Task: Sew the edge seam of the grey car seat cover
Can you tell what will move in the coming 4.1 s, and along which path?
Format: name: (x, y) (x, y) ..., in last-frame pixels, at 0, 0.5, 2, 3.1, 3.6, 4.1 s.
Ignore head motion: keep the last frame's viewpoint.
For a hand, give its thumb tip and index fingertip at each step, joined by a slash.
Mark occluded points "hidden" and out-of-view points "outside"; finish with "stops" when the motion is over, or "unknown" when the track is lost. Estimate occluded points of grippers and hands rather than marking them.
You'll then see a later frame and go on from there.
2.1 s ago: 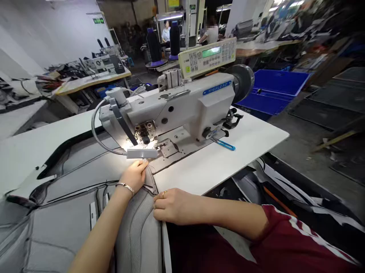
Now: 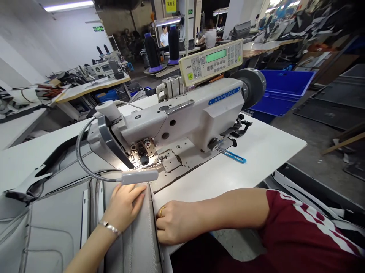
grey car seat cover: (77, 209) (82, 201) (81, 201) (66, 181) (65, 186) (64, 192)
long white plastic edging strip: (166, 259) (164, 256) (163, 247) (153, 219) (154, 232) (155, 246)
left hand: (142, 188)/(146, 183) (144, 184)/(146, 179) (147, 201)/(151, 193) (113, 204)/(128, 188) unknown
right hand: (161, 226)/(168, 229) (163, 222)/(170, 228) (158, 215)/(164, 221) (148, 225)/(139, 215) unknown

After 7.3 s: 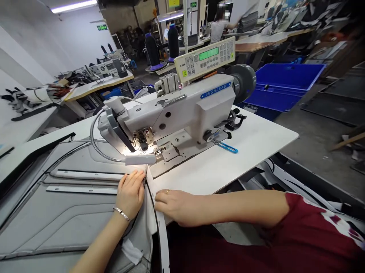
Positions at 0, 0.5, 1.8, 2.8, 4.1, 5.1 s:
grey car seat cover: (71, 209) (74, 206) (87, 190) (85, 191) (87, 187) (67, 193)
long white plastic edging strip: (163, 235) (163, 240) (165, 237) (158, 232) (157, 220) (157, 229)
left hand: (141, 183)/(145, 174) (126, 228)/(126, 197) (127, 236)/(124, 238) (143, 177)/(148, 174) (146, 174)/(148, 170) (120, 192)/(136, 189)
right hand: (167, 220)/(160, 215) (158, 219)/(159, 219) (146, 212)/(150, 214) (157, 208)/(160, 210) (152, 195)/(157, 198) (134, 216)/(139, 204)

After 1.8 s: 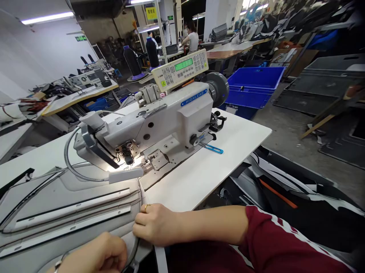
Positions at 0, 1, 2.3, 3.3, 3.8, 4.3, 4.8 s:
grey car seat cover: (66, 220) (64, 220) (66, 216) (40, 227) (50, 231) (54, 228) (58, 218)
long white plastic edging strip: (160, 256) (153, 252) (151, 238) (152, 248) (155, 254) (151, 244) (150, 235)
left hand: (116, 266)/(113, 268) (132, 193)/(138, 188) (135, 188)/(138, 183) (106, 214)/(126, 206) (120, 227)/(132, 202) (125, 209)/(136, 192) (130, 192)/(136, 184)
right hand: (138, 232)/(142, 233) (149, 224)/(153, 227) (143, 211)/(149, 213) (125, 239)/(130, 223) (152, 226)/(152, 228) (147, 218)/(152, 221) (147, 204)/(150, 210)

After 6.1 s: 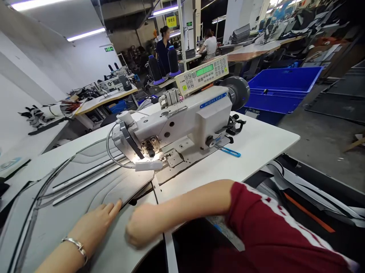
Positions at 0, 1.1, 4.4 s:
grey car seat cover: (63, 203) (85, 197) outside
long white plastic edging strip: (169, 241) (167, 227) outside
left hand: (90, 222)/(118, 203) (139, 189)/(150, 176) outside

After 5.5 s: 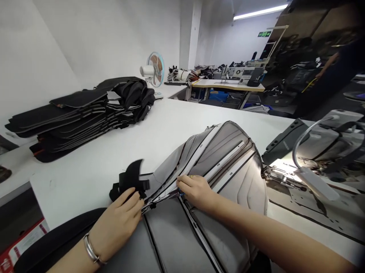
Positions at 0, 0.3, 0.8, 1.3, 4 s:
grey car seat cover: (185, 205) (186, 206) (187, 200) (185, 203) (235, 183)
long white plastic edging strip: outside outside outside hidden (281, 229)
blue-handled thread snips: (173, 194) (182, 197) (174, 186) (171, 194) outside
left hand: (141, 210)/(137, 214) (135, 198)/(163, 181) (155, 199)/(154, 204) (157, 211)/(160, 210) outside
right hand: (183, 183)/(180, 188) (183, 185)/(182, 190) (178, 180)/(172, 180) (170, 201)/(170, 189) (249, 241)/(250, 243)

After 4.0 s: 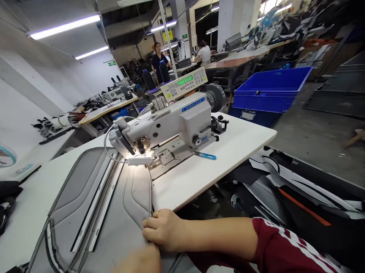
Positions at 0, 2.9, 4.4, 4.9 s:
grey car seat cover: (97, 220) (98, 226) (99, 212) (103, 196)
long white plastic edging strip: (154, 203) (165, 215) (158, 202) (157, 199)
left hand: (154, 249)/(152, 254) (150, 238)/(144, 266) (148, 181)/(150, 179) (147, 173)/(148, 174)
right hand: (149, 234)/(150, 235) (168, 241)/(157, 228) (160, 225)/(164, 225) (159, 219)/(165, 220)

